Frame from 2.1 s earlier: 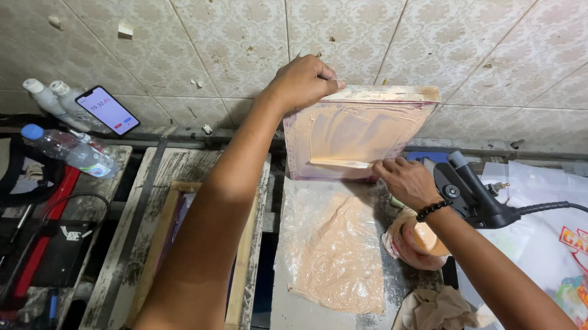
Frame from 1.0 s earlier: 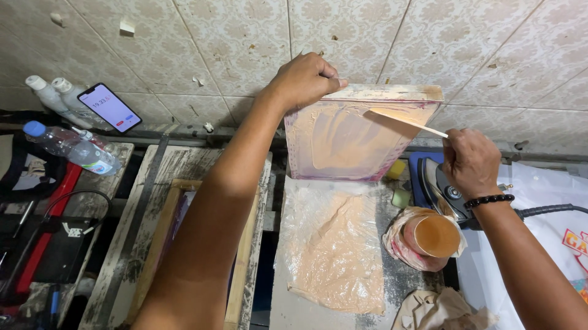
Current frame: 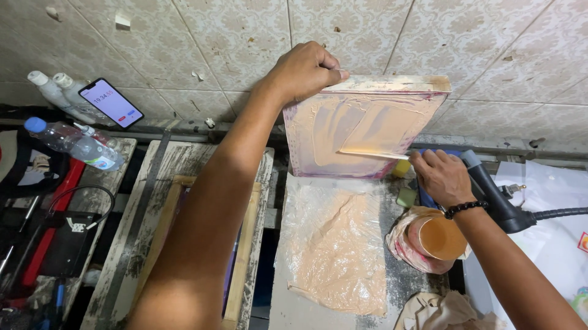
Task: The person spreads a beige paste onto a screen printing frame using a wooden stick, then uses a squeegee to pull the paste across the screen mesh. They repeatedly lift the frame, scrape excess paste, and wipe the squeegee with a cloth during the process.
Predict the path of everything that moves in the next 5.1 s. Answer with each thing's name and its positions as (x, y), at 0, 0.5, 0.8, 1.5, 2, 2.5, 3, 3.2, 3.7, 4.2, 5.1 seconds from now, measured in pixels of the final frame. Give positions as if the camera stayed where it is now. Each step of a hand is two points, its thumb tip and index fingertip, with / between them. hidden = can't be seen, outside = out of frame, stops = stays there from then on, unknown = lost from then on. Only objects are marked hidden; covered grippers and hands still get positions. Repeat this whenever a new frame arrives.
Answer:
wooden screen printing frame coated with beige paste: (358, 127) (358, 129) (358, 129) (372, 189) (343, 245) (335, 247) (336, 247) (336, 245) (338, 248) (356, 228) (338, 241)
flat wooden stick: (377, 153) (370, 162) (376, 175) (516, 217) (400, 209) (379, 218) (338, 230) (337, 235) (366, 259) (506, 209) (366, 220)
left hand: (349, 76)/(315, 81) (348, 78)/(322, 90) (348, 78)/(328, 91) (344, 179)/(334, 177) (323, 308)/(323, 287) (327, 322)/(322, 302) (326, 320)/(322, 302) (323, 321)/(321, 301) (325, 318)/(320, 299) (333, 234)/(329, 223) (321, 305)/(320, 291)
right hand: (419, 162)/(416, 158) (416, 168)/(406, 165) (408, 178)/(413, 174) (571, 258)/(541, 262) (442, 240)/(436, 227) (386, 251)/(378, 230) (362, 268)/(359, 246) (370, 273)/(357, 253) (405, 283)/(394, 272) (582, 270)/(547, 269) (408, 250)/(393, 223)

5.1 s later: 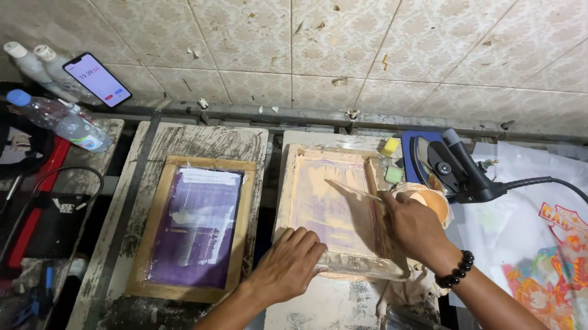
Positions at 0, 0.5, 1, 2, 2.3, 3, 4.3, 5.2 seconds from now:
wooden screen printing frame coated with beige paste: (334, 209) (331, 209) (332, 211) (342, 192) (366, 145) (361, 108) stops
flat wooden stick: (358, 192) (333, 195) (322, 208) (428, 160) (513, 131) (442, 124) (440, 115) (423, 131)
left hand: (320, 267)/(318, 254) (319, 272)/(317, 257) (320, 267)/(318, 256) (326, 228)/(324, 214) (345, 130)/(326, 138) (351, 59)/(334, 74) (351, 56)/(320, 60) (350, 55)/(321, 55)
right hand: (397, 216)/(382, 193) (365, 219)/(352, 201) (350, 239)/(340, 217) (490, 201)/(464, 176) (536, 187)/(533, 175) (475, 149)/(476, 137) (474, 135)/(471, 126) (457, 150)/(452, 142)

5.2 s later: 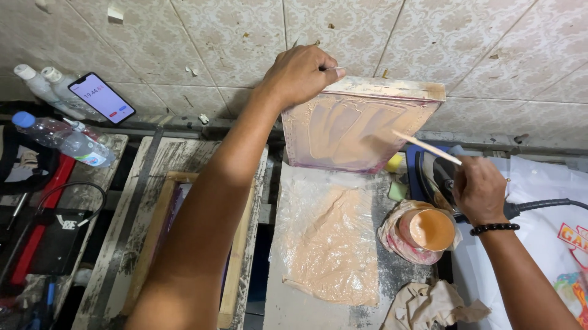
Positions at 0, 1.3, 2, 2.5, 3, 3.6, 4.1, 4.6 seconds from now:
flat wooden stick: (427, 148) (410, 125) (367, 154) (406, 128) (377, 148) (388, 131) (361, 143) (358, 146)
left hand: (344, 73)/(312, 74) (344, 72)/(313, 76) (345, 72)/(313, 74) (345, 72)/(313, 74) (344, 72)/(312, 75) (345, 72)/(313, 75) (346, 73)/(314, 78) (346, 71)/(329, 86)
right hand: (464, 168)/(458, 159) (443, 147)/(440, 142) (408, 163)/(407, 166) (449, 146)/(443, 142) (418, 157)/(419, 160) (427, 149)/(424, 144) (397, 154)/(401, 158) (401, 161)/(402, 153)

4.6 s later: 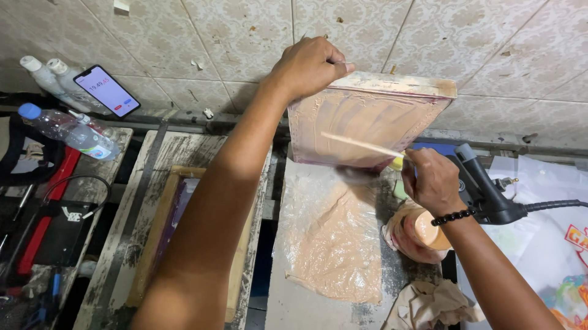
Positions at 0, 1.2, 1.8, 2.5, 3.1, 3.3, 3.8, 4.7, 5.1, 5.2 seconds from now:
wooden screen printing frame coated with beige paste: (362, 121) (363, 120) (364, 119) (363, 128) (369, 163) (361, 205) (339, 231) stops
flat wooden stick: (364, 145) (345, 145) (353, 161) (435, 191) (497, 251) (534, 209) (367, 200) (351, 224) (355, 234) (357, 241)
left hand: (354, 68)/(336, 83) (352, 68)/(325, 79) (354, 68)/(322, 72) (350, 83)/(319, 91) (344, 142)/(335, 139) (334, 205)/(330, 194) (321, 289)/(320, 272) stops
right hand: (407, 161)/(408, 153) (391, 160)/(382, 152) (388, 167)/(390, 165) (468, 208)/(470, 214) (528, 293)/(519, 296) (575, 263)/(566, 258) (409, 223)/(407, 220) (372, 259)/(376, 256) (376, 265)/(383, 267) (380, 271)/(385, 271)

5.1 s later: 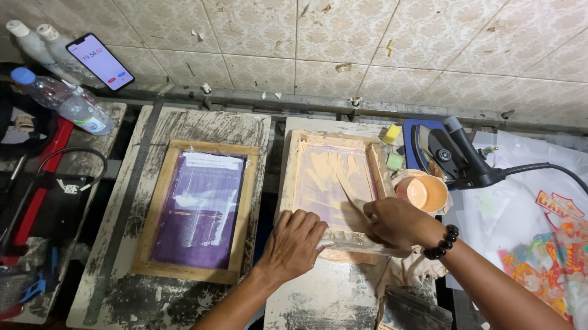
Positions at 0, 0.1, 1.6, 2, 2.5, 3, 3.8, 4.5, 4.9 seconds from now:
wooden screen printing frame coated with beige paste: (338, 189) (338, 188) (367, 144) (372, 117) (369, 108) stops
flat wooden stick: (351, 197) (354, 202) (492, 219) (407, 222) (353, 206) (357, 205) (353, 213) (352, 226) (351, 226)
left hand: (321, 245)/(321, 227) (322, 244)/(321, 227) (348, 134)/(332, 132) (352, 99)/(337, 103) (352, 79)/(339, 81) (351, 72)/(340, 75) stops
right hand: (371, 223)/(377, 225) (375, 227)/(380, 228) (496, 272)/(491, 264) (423, 262)/(418, 253) (374, 234)/(374, 234) (376, 233)/(376, 228) (388, 233)/(380, 226) (386, 234)/(381, 234) (385, 237)/(380, 239)

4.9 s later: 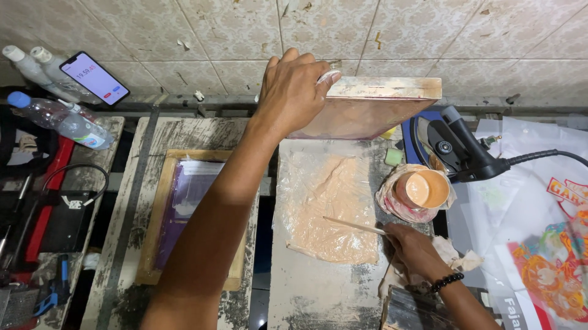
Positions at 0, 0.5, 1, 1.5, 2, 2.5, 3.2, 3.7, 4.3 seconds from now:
flat wooden stick: (355, 225) (362, 217) (362, 214) (357, 219) (347, 230) (352, 213) (366, 214) (361, 223) (363, 247)
right hand: (389, 235)/(385, 237) (393, 230)/(391, 230) (394, 224)/(388, 215) (388, 228)/(389, 229) (378, 237)/(369, 229) (381, 223)/(383, 224) (397, 226)/(397, 227) (389, 233)/(388, 229) (394, 250)/(389, 251)

